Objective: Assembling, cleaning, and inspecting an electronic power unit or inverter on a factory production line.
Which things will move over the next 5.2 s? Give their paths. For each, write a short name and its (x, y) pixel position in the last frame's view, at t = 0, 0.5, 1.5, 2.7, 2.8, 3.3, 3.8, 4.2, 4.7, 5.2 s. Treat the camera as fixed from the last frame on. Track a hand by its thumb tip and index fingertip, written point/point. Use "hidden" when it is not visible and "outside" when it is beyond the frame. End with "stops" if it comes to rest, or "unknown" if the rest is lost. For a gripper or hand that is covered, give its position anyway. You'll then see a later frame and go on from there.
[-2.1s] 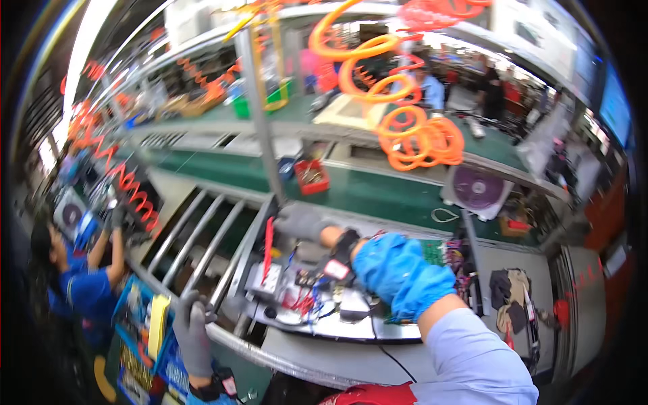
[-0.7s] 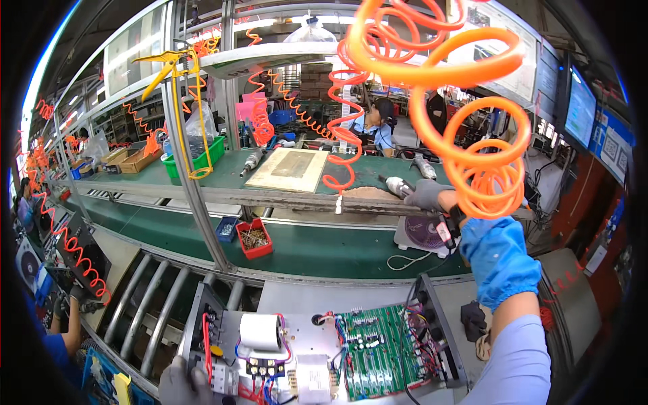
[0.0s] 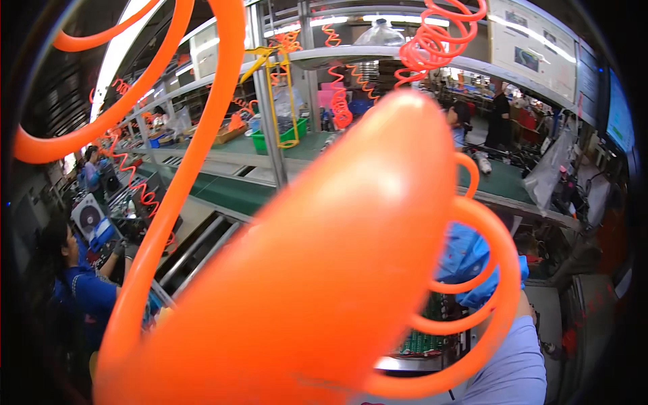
open power unit chassis with green circuit board: (390, 329) (348, 318) (349, 313) stops
silver pneumatic screwdriver: (393, 218) (294, 256) (333, 260) (329, 264) (328, 264) (326, 265) (323, 264) (321, 266) (325, 269) (320, 270)
left hand: (276, 235)/(297, 241) (279, 244)/(294, 261) (279, 269)/(263, 260) (279, 269)/(256, 249) (280, 268)/(255, 248) (268, 268)/(261, 259) (269, 269)/(260, 258) (267, 272)/(256, 261) (267, 264)/(260, 258) (273, 266)/(268, 252)
right hand: (326, 264)/(322, 237) (296, 278)/(282, 243) (341, 279)/(325, 245) (339, 282)/(320, 250) (338, 283)/(320, 252) (336, 284)/(319, 253) (336, 283)/(320, 253) (346, 280)/(331, 252) (381, 275)/(372, 249) (389, 277)/(381, 253)

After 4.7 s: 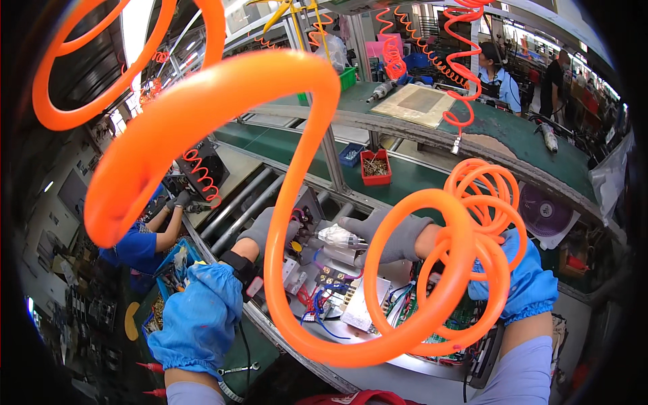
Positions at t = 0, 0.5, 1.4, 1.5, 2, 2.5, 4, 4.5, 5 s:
open power unit chassis with green circuit board: (371, 292) (370, 291) (382, 287) (382, 286) (379, 289) (374, 292) (374, 266) (369, 269) (381, 294)
silver pneumatic screwdriver: (352, 240) (346, 240) (470, 146) (484, 164) hidden hidden (513, 141) (513, 141) hidden
red glue bottle with nozzle: hidden hidden hidden hidden hidden hidden (512, 397) (551, 402) (385, 342)
left hand: (295, 225)/(291, 218) (297, 229)/(296, 213) (289, 246)/(274, 240) (290, 246)/(272, 240) (294, 250)/(273, 241) (292, 246)/(273, 241) (249, 232)/(252, 216) (252, 236)/(254, 220) (265, 255)/(264, 232)
right hand: (414, 258)/(409, 222) (423, 261)/(420, 229) (463, 161)/(458, 146) (487, 183)/(481, 161) (511, 197)/(512, 174) (444, 198)/(434, 173) outside/(513, 404) unknown

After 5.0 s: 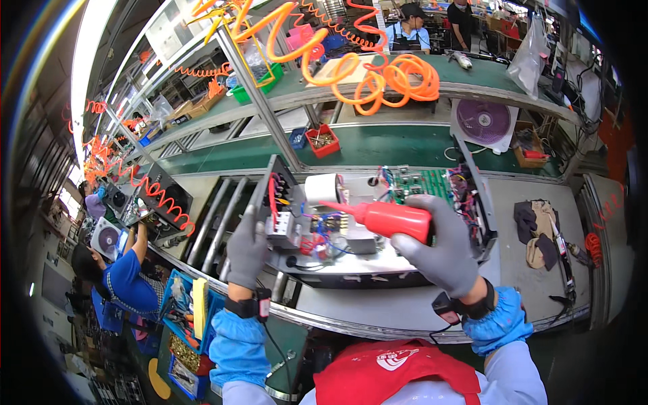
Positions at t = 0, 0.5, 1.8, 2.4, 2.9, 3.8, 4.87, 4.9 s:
open power unit chassis with green circuit board: (370, 218) (364, 209) (362, 208) (362, 206) (362, 205) (367, 214) (370, 223) (370, 223)
red glue bottle with nozzle: (391, 220) (323, 189) (316, 188) (313, 191) (314, 182) (347, 165) (384, 295) (384, 294)
left hand: (260, 224)/(252, 205) (262, 228)/(255, 209) (262, 228)/(254, 210) (263, 228)/(254, 209) (263, 228)/(259, 208) (287, 203)/(278, 194) (278, 206)/(282, 196) (276, 205)/(281, 196)
right hand: (396, 239)/(412, 201) (323, 200)/(334, 179) (317, 201)/(325, 176) (315, 202)/(323, 177) (314, 193)/(324, 172) (354, 173)/(361, 165) (389, 304)/(406, 280) (387, 306)/(406, 283)

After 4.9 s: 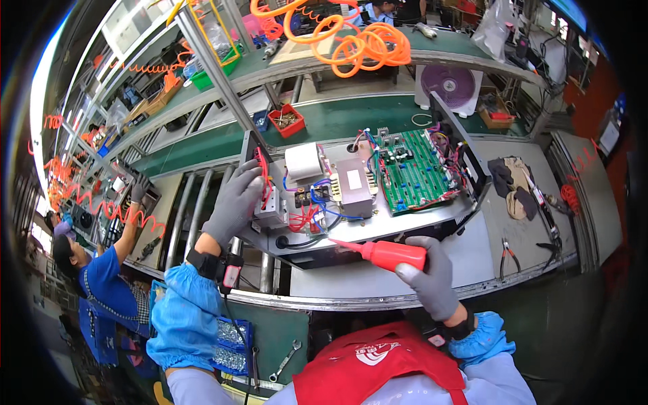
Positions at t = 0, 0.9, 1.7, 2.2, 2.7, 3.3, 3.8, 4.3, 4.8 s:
red glue bottle with nozzle: (392, 255) (380, 239) (379, 232) (377, 228) (434, 253) (452, 247) (457, 247) (456, 252) (470, 246)
left hand: (258, 181)/(261, 173) (241, 183)/(237, 173) (240, 186)/(236, 174) (241, 185)/(236, 174) (245, 184)/(238, 171) stops
right hand: (399, 266)/(410, 241) (384, 251)/(397, 227) (380, 244)/(393, 220) (378, 239)/(391, 215) (434, 269)/(453, 246) (448, 259)/(471, 246) (452, 259)/(476, 247) (454, 265)/(474, 251) (465, 256)/(485, 247)

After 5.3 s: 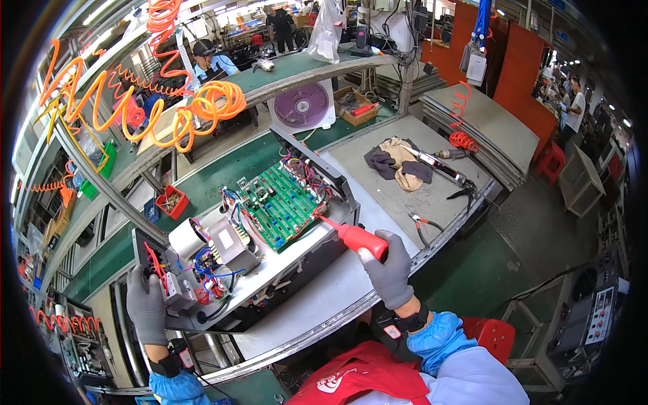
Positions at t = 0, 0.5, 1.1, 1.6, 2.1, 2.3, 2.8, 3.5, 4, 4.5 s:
red glue bottle with nozzle: (361, 240) (364, 240) (365, 244) (363, 229) (363, 228) (367, 231) (362, 225) (375, 231) (360, 258) (352, 253)
right hand: (362, 253)/(379, 235) (362, 251)/(381, 233) (362, 255)/(383, 238) (360, 242)/(378, 225) (360, 241)/(378, 225) (362, 245)/(383, 229) (358, 239)/(379, 225) (372, 247)/(395, 229) (358, 266)/(370, 250) (350, 260)/(359, 246)

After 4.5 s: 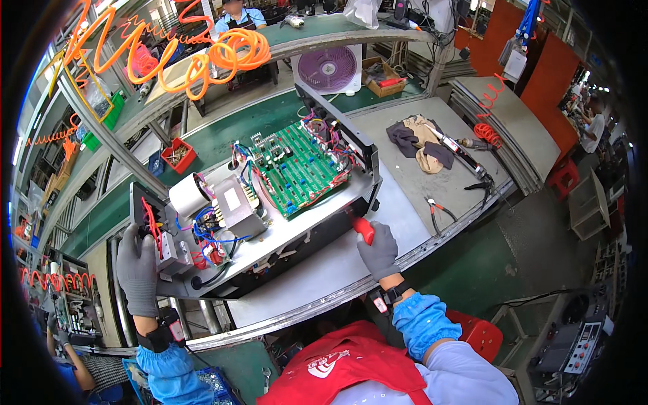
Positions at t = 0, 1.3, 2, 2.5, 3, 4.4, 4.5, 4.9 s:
open power unit chassis with green circuit board: (249, 202) (251, 187) (267, 175) (265, 174) (267, 176) (252, 205) (252, 205) (262, 194)
red glue bottle with nozzle: (363, 229) (377, 133) (375, 98) (372, 90) (357, 108) (341, 104) (339, 105) (351, 106)
left hand: (145, 239)/(137, 225) (143, 285)/(128, 268) (192, 294)/(176, 284) (167, 244)/(169, 238) (168, 253)/(168, 248) (157, 268)/(149, 258) (157, 271)/(149, 261) (161, 263)/(155, 256)
right hand: (360, 236)/(372, 222) (383, 138)/(385, 136) (383, 101)/(385, 99) (383, 91)/(386, 83) (363, 107)/(365, 103) (345, 104)/(345, 99) (343, 104)/(342, 100) (358, 104)/(356, 102)

